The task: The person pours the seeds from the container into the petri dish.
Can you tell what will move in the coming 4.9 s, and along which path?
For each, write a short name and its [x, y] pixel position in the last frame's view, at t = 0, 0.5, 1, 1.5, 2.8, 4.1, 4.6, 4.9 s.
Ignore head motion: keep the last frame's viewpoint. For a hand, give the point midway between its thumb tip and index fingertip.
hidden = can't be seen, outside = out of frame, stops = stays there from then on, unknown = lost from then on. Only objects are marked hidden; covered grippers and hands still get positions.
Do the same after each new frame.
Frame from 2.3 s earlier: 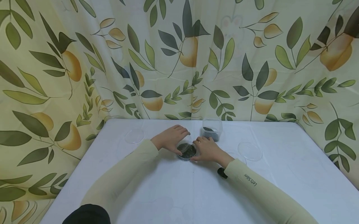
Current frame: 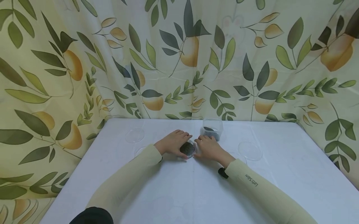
left hand: [196, 147] [190, 143] [175, 143] [162, 147] [146, 152] [150, 153] stops
right hand: [201, 148] [203, 144] [205, 132] [214, 122] [221, 124] [219, 125] [217, 125] [215, 126]

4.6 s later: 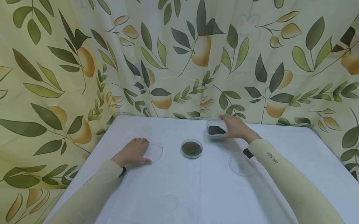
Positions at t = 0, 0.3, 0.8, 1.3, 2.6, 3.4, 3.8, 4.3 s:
clear square plastic seed container: [217, 128] [215, 128] [211, 126] [199, 124] [171, 128] [163, 131] [161, 131] [158, 131]
right hand: [226, 127] [223, 127] [218, 124] [207, 123] [180, 127] [172, 130] [170, 131] [168, 131]

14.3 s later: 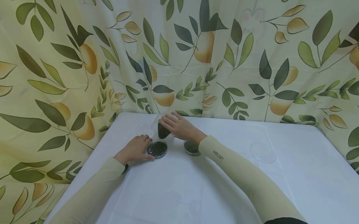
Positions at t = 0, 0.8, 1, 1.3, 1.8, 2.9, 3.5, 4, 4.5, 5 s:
clear square plastic seed container: [163, 128] [156, 129] [157, 128] [160, 128] [164, 128] [195, 122] [200, 125] [203, 124] [205, 124] [206, 124]
right hand: [171, 127] [165, 128] [167, 128] [169, 128] [173, 127] [203, 121] [210, 122] [212, 121] [214, 120] [215, 121]

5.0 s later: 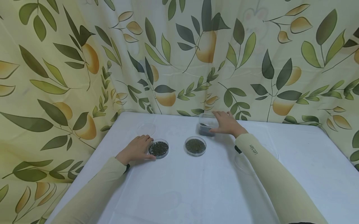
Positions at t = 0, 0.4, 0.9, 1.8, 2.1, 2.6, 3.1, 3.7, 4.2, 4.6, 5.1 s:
left hand: [161, 149] [161, 149] [161, 149] [160, 149] [161, 149] [161, 149] [161, 149] [160, 149] [150, 137] [149, 131] [150, 131]
right hand: [217, 121] [216, 121] [201, 120] [167, 140] [166, 144] [166, 147] [168, 148] stops

